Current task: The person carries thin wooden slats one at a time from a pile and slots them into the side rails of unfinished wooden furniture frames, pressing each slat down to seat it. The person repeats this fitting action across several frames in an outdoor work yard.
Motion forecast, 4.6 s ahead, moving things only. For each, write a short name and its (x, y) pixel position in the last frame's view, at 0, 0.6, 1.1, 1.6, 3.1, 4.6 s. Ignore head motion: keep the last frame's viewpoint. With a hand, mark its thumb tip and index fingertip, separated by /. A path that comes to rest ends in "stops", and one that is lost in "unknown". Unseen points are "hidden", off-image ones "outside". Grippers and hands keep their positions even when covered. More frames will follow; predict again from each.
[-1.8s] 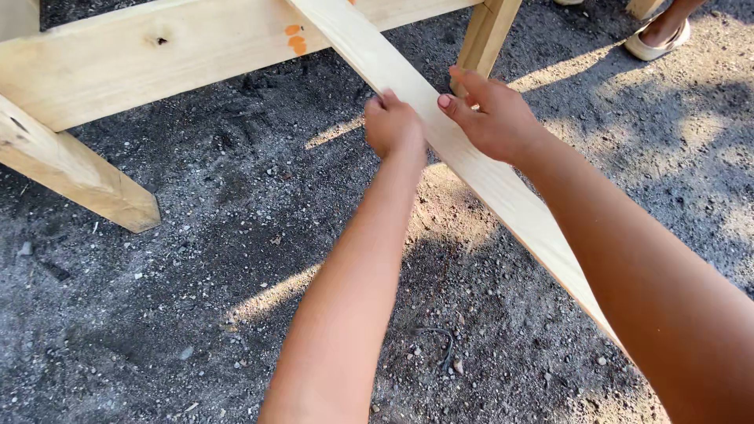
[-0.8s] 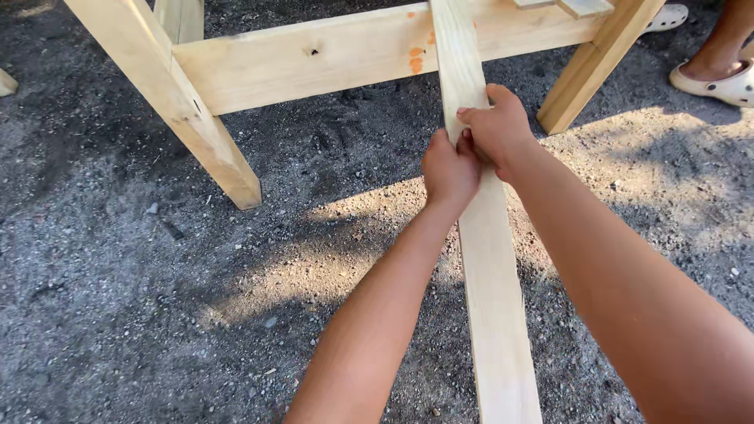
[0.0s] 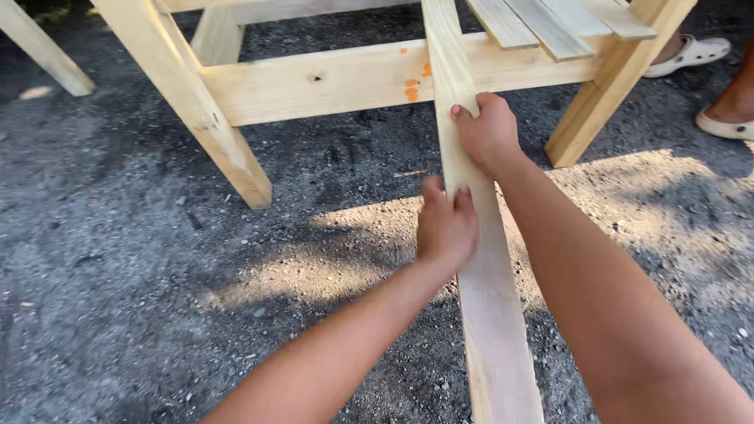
pale wooden slat: (451, 77) (452, 47) (447, 12) (438, 24) outside outside
left hand: (462, 187)/(443, 182) (460, 70)/(437, 82) (451, 166)/(431, 153) (447, 99)/(431, 90) (394, 65)/(390, 76) (406, 47)/(399, 62)
right hand: (454, 114)/(466, 116) (473, 151)/(470, 156) (465, 92)/(462, 103) (465, 115)/(477, 101) (417, 90)/(434, 51) (407, 92)/(421, 62)

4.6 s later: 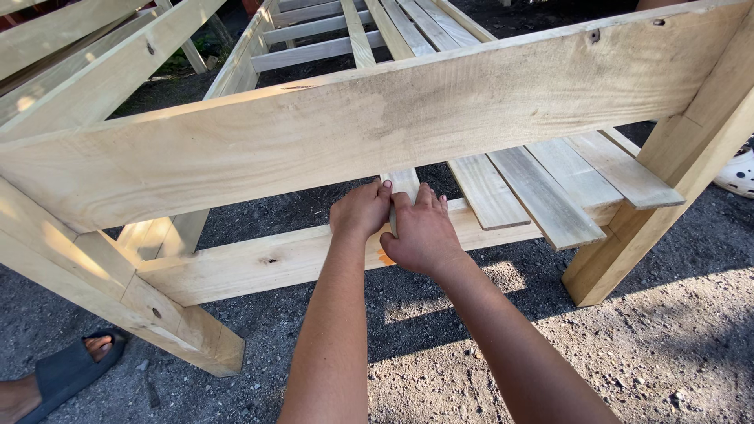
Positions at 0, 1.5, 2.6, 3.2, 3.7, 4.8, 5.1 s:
pale wooden slat: (363, 53) (374, 53) (377, 55) (379, 52) (357, 50) (392, 182) (392, 182)
left hand: (386, 183)/(382, 194) (386, 176)/(387, 181) (395, 185)/(391, 189) (393, 190)/(389, 179) (352, 250)/(346, 207) (236, 344)/(235, 290) (242, 363)/(220, 329)
right hand: (389, 237)/(403, 200) (405, 197)/(414, 185) (420, 219)/(422, 216) (412, 212)/(420, 214) (411, 206)/(418, 200) (264, 284)/(280, 300) (245, 336)/(252, 329)

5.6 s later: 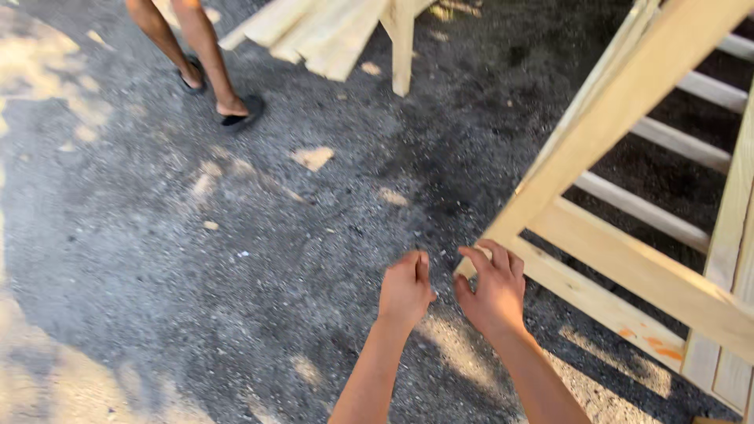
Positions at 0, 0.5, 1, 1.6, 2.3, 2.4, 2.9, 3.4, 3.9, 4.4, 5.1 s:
long thin wooden slat: hidden outside outside outside outside outside outside outside (384, 8) (356, 41) (312, 104)
left hand: (423, 269)/(424, 275) (315, 227)/(313, 215) (313, 110)/(320, 95) (313, 9)/outside (339, 106)/(345, 100) (338, 119)/(345, 111) (338, 132)/(342, 135) (343, 141)/(347, 148) (342, 158)/(346, 181) (320, 179)/(327, 202) (301, 224)/(300, 219)
right hand: (461, 281)/(463, 252) (385, 193)/(410, 136) (362, 74)/(391, 46) outside (341, 82)/(360, 69) (349, 98)/(366, 85) (339, 112)/(377, 116) (332, 147)/(341, 151) (318, 182)/(333, 178) (296, 205)/(315, 201) (264, 272)/(291, 263)

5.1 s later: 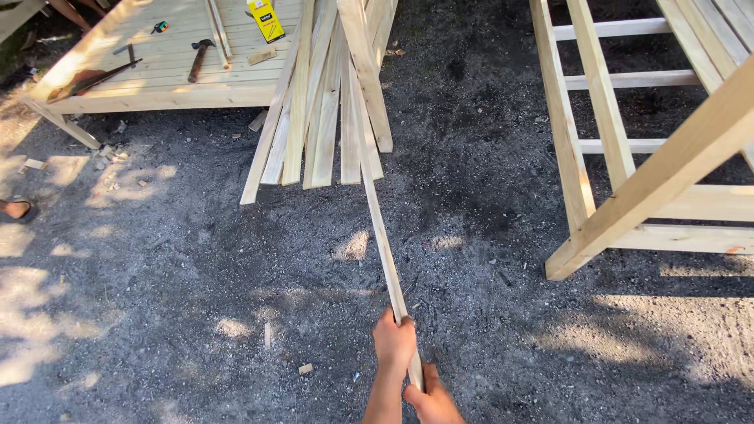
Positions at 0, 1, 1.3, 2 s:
long thin wooden slat: (373, 206) (464, 339) outside outside
left hand: (407, 316)/(400, 311) outside (459, 392)/(458, 390) outside
right hand: (403, 383)/(411, 356) outside/(505, 423) outside outside

